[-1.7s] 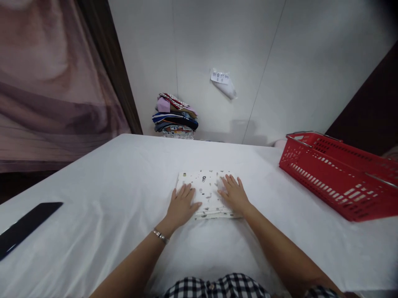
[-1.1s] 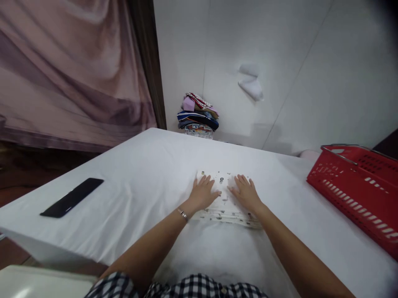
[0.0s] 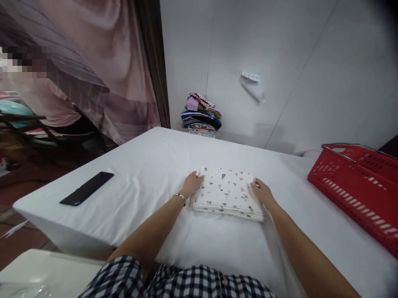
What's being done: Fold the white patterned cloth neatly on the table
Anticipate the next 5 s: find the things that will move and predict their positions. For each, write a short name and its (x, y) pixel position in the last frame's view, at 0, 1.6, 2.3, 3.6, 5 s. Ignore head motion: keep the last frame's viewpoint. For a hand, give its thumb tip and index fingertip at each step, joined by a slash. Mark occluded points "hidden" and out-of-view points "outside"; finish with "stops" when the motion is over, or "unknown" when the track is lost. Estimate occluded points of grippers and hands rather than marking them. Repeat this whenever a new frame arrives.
white patterned cloth: (227, 192) (224, 170) stops
right hand: (252, 183)/(255, 178) (246, 167)/(253, 162) (258, 181)/(255, 178) (251, 187)/(250, 190) (251, 188)/(252, 191)

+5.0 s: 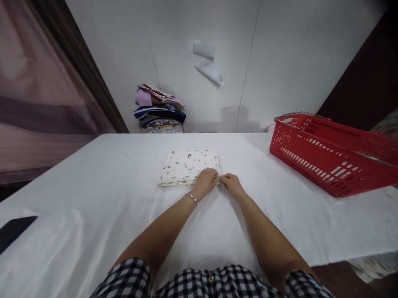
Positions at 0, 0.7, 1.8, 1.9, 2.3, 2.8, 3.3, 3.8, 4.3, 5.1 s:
left hand: (216, 177)/(217, 178) (216, 176)/(216, 176) (216, 180)/(216, 180) (216, 180)/(217, 181) (213, 179)/(215, 181) (198, 177)/(198, 181) (197, 179)/(198, 182) (198, 182)/(199, 182) (197, 183)/(199, 183) (166, 182)/(169, 182)
right hand: (220, 178)/(222, 181) (223, 175)/(225, 178) (221, 175)/(223, 177) (220, 174)/(223, 177) (219, 176)/(223, 175) (219, 177)/(224, 177) (219, 177)/(223, 178) (219, 177)/(223, 178) (220, 180)/(221, 182) (208, 185)/(203, 183)

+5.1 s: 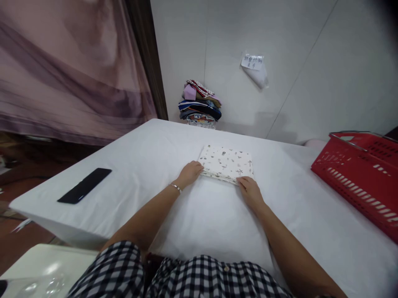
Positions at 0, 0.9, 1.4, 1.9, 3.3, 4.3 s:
left hand: (202, 169)/(204, 171) (201, 168)/(200, 172) (199, 172)/(199, 174) (197, 172)/(199, 172) (197, 168)/(196, 167) (204, 171)/(208, 172)

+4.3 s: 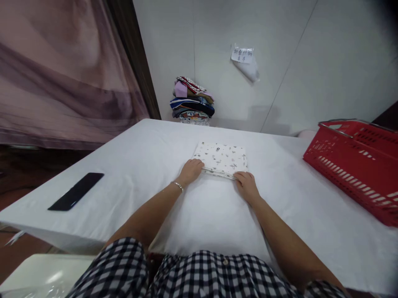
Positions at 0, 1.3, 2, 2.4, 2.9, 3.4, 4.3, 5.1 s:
left hand: (199, 168)/(203, 169) (208, 172)/(210, 168) (210, 173)/(212, 172) (207, 170)/(209, 170) (203, 170)/(204, 170) (214, 168)/(212, 161) (208, 160)/(202, 154) (200, 158)/(194, 156)
right hand: (238, 180)/(233, 176) (233, 177)/(229, 173) (227, 175)/(224, 173) (227, 176)/(224, 174) (227, 176)/(223, 173) (228, 176)/(223, 171) (232, 167)/(234, 162) (240, 165)/(249, 157)

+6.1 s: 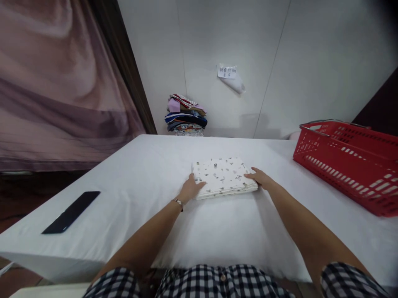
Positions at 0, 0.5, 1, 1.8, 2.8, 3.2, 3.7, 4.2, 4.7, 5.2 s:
left hand: (205, 183)/(194, 175) (213, 178)/(207, 169) (213, 175)/(207, 168) (206, 170)/(199, 164) (206, 187)/(192, 178) (204, 194)/(194, 181) (204, 196)/(205, 195) (204, 194)/(206, 196) (204, 197)/(205, 198) (199, 201)/(199, 195)
right hand: (244, 174)/(252, 168) (235, 168)/(237, 159) (232, 171)/(234, 164) (239, 165)/(242, 160) (245, 179)/(249, 179) (245, 179)/(250, 177) (230, 189)/(228, 190) (230, 190)/(229, 194) (229, 193)/(226, 194) (216, 197)/(214, 196)

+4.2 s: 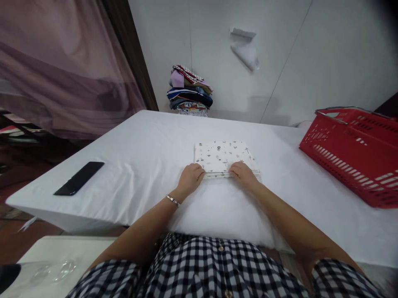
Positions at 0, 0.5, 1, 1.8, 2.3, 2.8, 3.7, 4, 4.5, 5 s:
left hand: (205, 173)/(206, 175) (204, 175)/(205, 176) (199, 178)/(199, 173) (198, 177)/(197, 174) (198, 176)/(198, 176) (204, 174)/(205, 170) stops
right hand: (230, 170)/(229, 175) (229, 173)/(226, 174) (216, 176)/(214, 175) (208, 176)/(207, 175) (233, 173)/(229, 171) (261, 171)/(256, 169) (256, 166)/(254, 168) (252, 166)/(256, 169) (257, 167)/(257, 168) (256, 168)/(257, 170)

